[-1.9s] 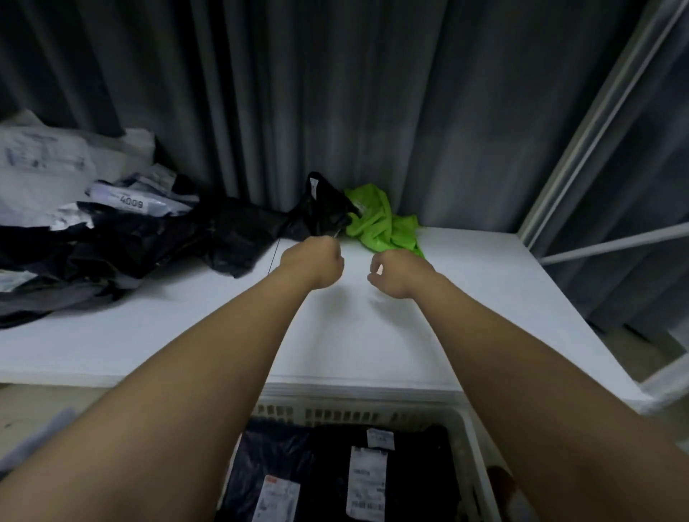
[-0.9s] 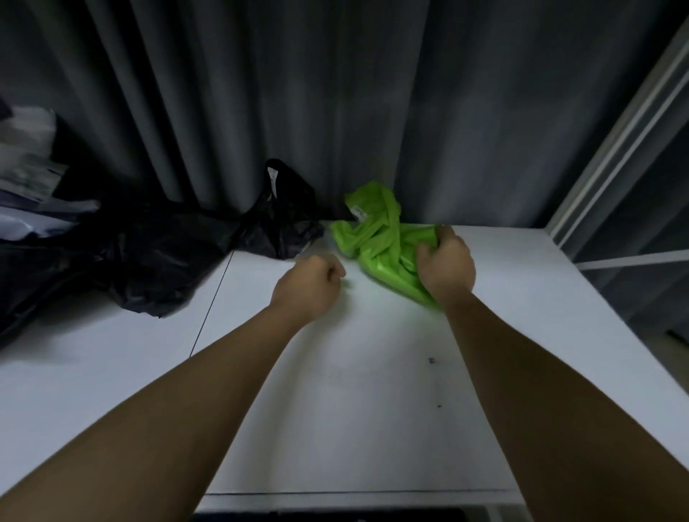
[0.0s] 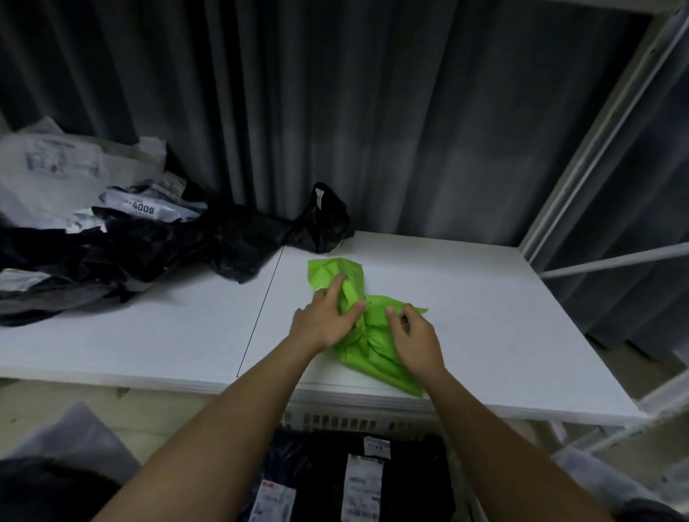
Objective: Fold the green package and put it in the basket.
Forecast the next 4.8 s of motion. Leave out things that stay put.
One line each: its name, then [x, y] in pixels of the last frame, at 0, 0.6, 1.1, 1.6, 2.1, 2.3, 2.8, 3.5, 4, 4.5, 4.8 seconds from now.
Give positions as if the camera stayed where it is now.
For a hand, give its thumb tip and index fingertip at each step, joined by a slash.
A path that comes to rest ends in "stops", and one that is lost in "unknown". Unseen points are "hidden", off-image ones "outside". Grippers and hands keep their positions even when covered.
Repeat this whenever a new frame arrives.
green plastic mailer: [364, 326] [365, 324] [362, 327] [360, 331] [362, 333] [363, 333] [363, 334] [357, 327] [354, 326] [365, 288] [348, 299]
left hand: [363, 301]/[344, 272] [337, 300]/[331, 275] [335, 305]/[334, 278] [345, 308]/[339, 282] [344, 316]/[340, 288] [344, 318]/[341, 289] [343, 322]/[342, 295] [327, 297]/[323, 274] [312, 380]/[316, 327] [324, 255]/[320, 264] [297, 197]/[300, 211]
right hand: [389, 308]/[401, 329] [338, 299]/[330, 277] [332, 319]/[335, 289] [338, 325]/[341, 293] [339, 330]/[343, 297] [339, 330]/[343, 299] [341, 333]/[344, 303] [349, 323]/[356, 300] [382, 367]/[375, 356] [427, 262]/[417, 246] [417, 219]/[423, 197]

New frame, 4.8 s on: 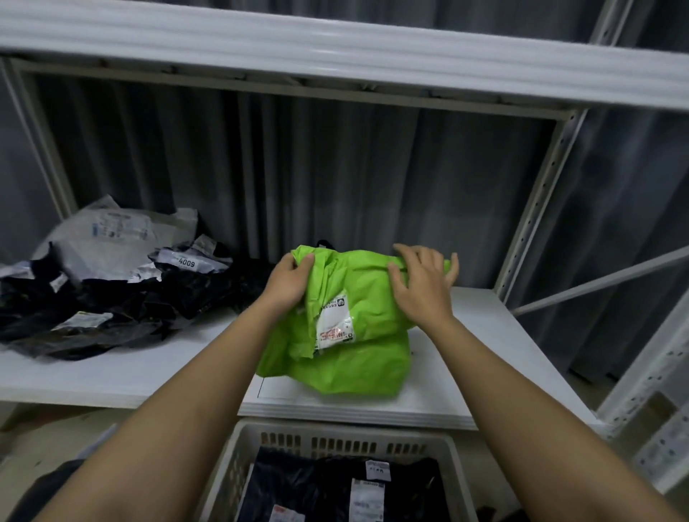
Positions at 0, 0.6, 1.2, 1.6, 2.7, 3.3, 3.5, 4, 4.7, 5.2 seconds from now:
green plastic mailer: [347, 321] [343, 360] [350, 375] [346, 362] [343, 364] [340, 361] [341, 365] [342, 366] [339, 357] [341, 359]
left hand: [310, 251]/[312, 260] [296, 304]/[311, 313] [299, 349]/[292, 354] [291, 341]/[284, 348] [299, 307]/[296, 319] [323, 317]/[319, 301] [330, 325]/[321, 306] [329, 327]/[314, 311] [335, 356]/[332, 337] [334, 366]/[329, 344]
right hand: [391, 262]/[396, 248] [395, 326]/[409, 315] [400, 347]/[404, 323] [353, 330]/[361, 308] [324, 357]/[338, 333] [328, 327]/[332, 308] [329, 336]/[338, 315] [329, 337]/[341, 318] [336, 359]/[343, 335] [338, 372]/[349, 348]

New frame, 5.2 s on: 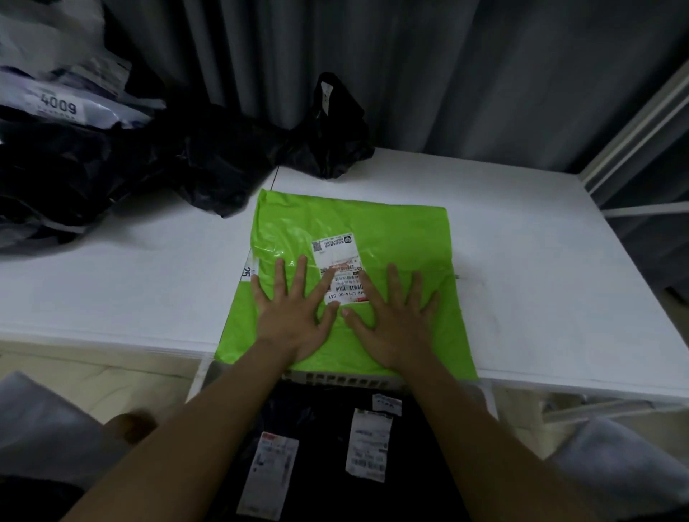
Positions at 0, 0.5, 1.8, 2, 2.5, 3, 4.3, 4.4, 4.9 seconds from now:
green plastic mailer: [350, 285] [349, 286] [356, 286] [354, 284] [349, 283] [351, 282] [364, 501] stops
left hand: [339, 300]/[331, 259] [339, 300]/[331, 261] [333, 243]/[310, 207] [337, 242]/[310, 208] [333, 297]/[318, 256] [303, 266]/[273, 238] [268, 460]/[261, 457] [272, 454]/[267, 445] [282, 450]/[279, 449]
right hand: [344, 307]/[362, 266] [340, 316]/[361, 274] [336, 298]/[352, 252] [336, 302]/[353, 254] [336, 301]/[353, 254] [411, 270]/[442, 243] [461, 448]/[465, 447] [449, 452]/[468, 426] [431, 451]/[429, 429]

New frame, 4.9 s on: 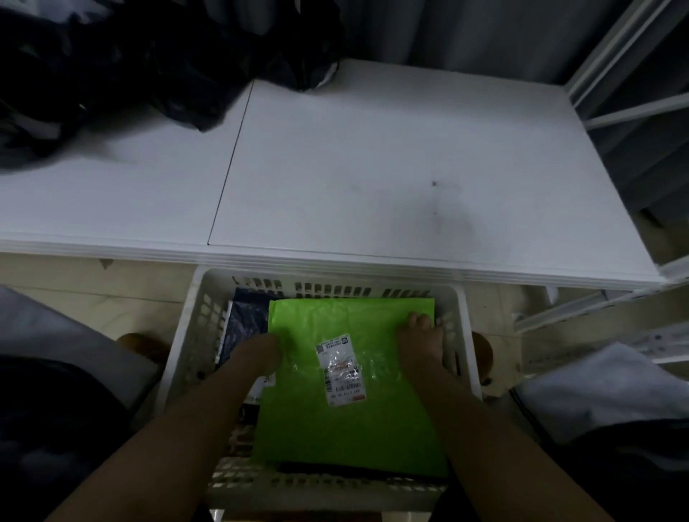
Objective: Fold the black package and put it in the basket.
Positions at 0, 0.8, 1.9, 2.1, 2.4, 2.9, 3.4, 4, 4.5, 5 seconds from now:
green plastic mailer: [352, 384] [351, 330] stops
large black plastic mailer: [75, 62] [75, 62] [29, 29] outside outside [333, 159] [327, 166] [337, 158] [324, 168] [315, 193]
left hand: [277, 349]/[275, 351] [94, 164]/[104, 169] outside outside outside [269, 145]/[252, 131] [293, 157]/[259, 114] [321, 187]/[314, 126] [280, 183]/[297, 130] [260, 188]/[267, 141]
right hand: [409, 342]/[409, 327] [155, 167]/[156, 170] outside outside outside [299, 213]/[313, 197] [289, 154]/[291, 95] [312, 156]/[338, 117] [338, 166]/[351, 151] [309, 122]/[360, 93]

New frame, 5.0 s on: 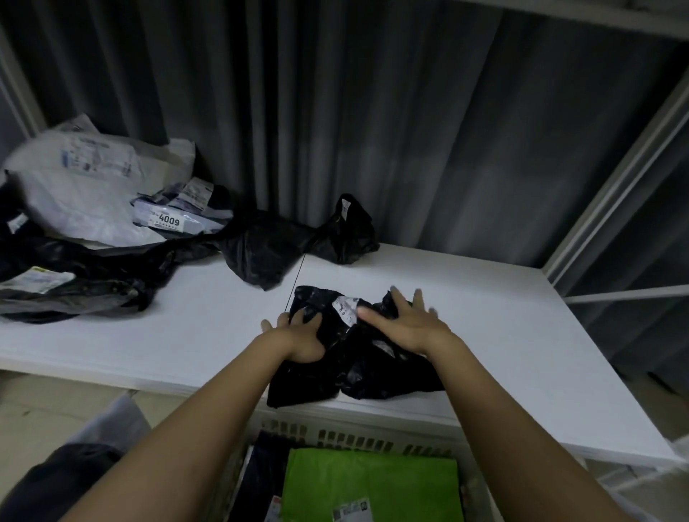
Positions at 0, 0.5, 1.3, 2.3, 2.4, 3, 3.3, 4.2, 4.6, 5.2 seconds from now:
large black plastic mailer: [350, 350] [356, 339] [358, 337] [360, 367] [359, 369] [375, 358] [374, 353] [375, 354] [376, 357] [381, 359]
left hand: [313, 348]/[320, 310] [360, 318]/[357, 299] [363, 337]/[363, 313] [366, 370]/[344, 338] [366, 366]/[344, 341] [371, 335]/[353, 307] [368, 321]/[356, 293] [368, 321]/[358, 291] [366, 317]/[352, 289] [362, 372]/[354, 342]
right hand: [359, 308]/[392, 284] [359, 327]/[362, 301] [363, 345]/[370, 317] [385, 381]/[391, 354] [384, 366]/[391, 357] [445, 300]/[443, 290] [365, 314]/[363, 294] [365, 315]/[364, 292] [398, 311]/[404, 294] [366, 381]/[368, 347]

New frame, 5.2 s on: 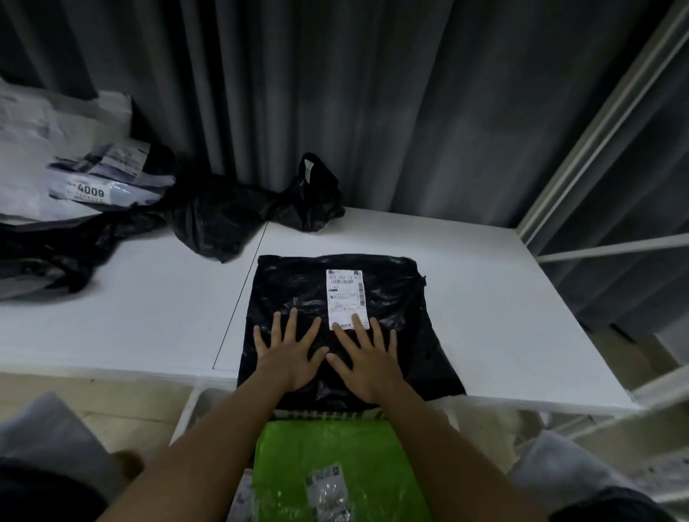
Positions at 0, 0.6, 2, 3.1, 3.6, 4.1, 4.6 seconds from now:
large black plastic mailer: [342, 332] [343, 333] [332, 343] outside [298, 504] hidden hidden
small crumpled black mailer: [309, 197] [309, 197] [309, 197] [309, 197] [309, 197] [309, 197] [328, 231]
left hand: [327, 345]/[318, 314] [326, 349]/[317, 315] [247, 309]/[231, 308] [254, 506]/[236, 450] [272, 311]/[257, 329] [261, 232]/[265, 226] [289, 247]/[286, 228]
right hand: [328, 355]/[333, 319] [362, 359]/[367, 323] [399, 315]/[420, 305] outside/[397, 489] [291, 310]/[300, 320] [321, 212]/[338, 178] [356, 244]/[355, 241]

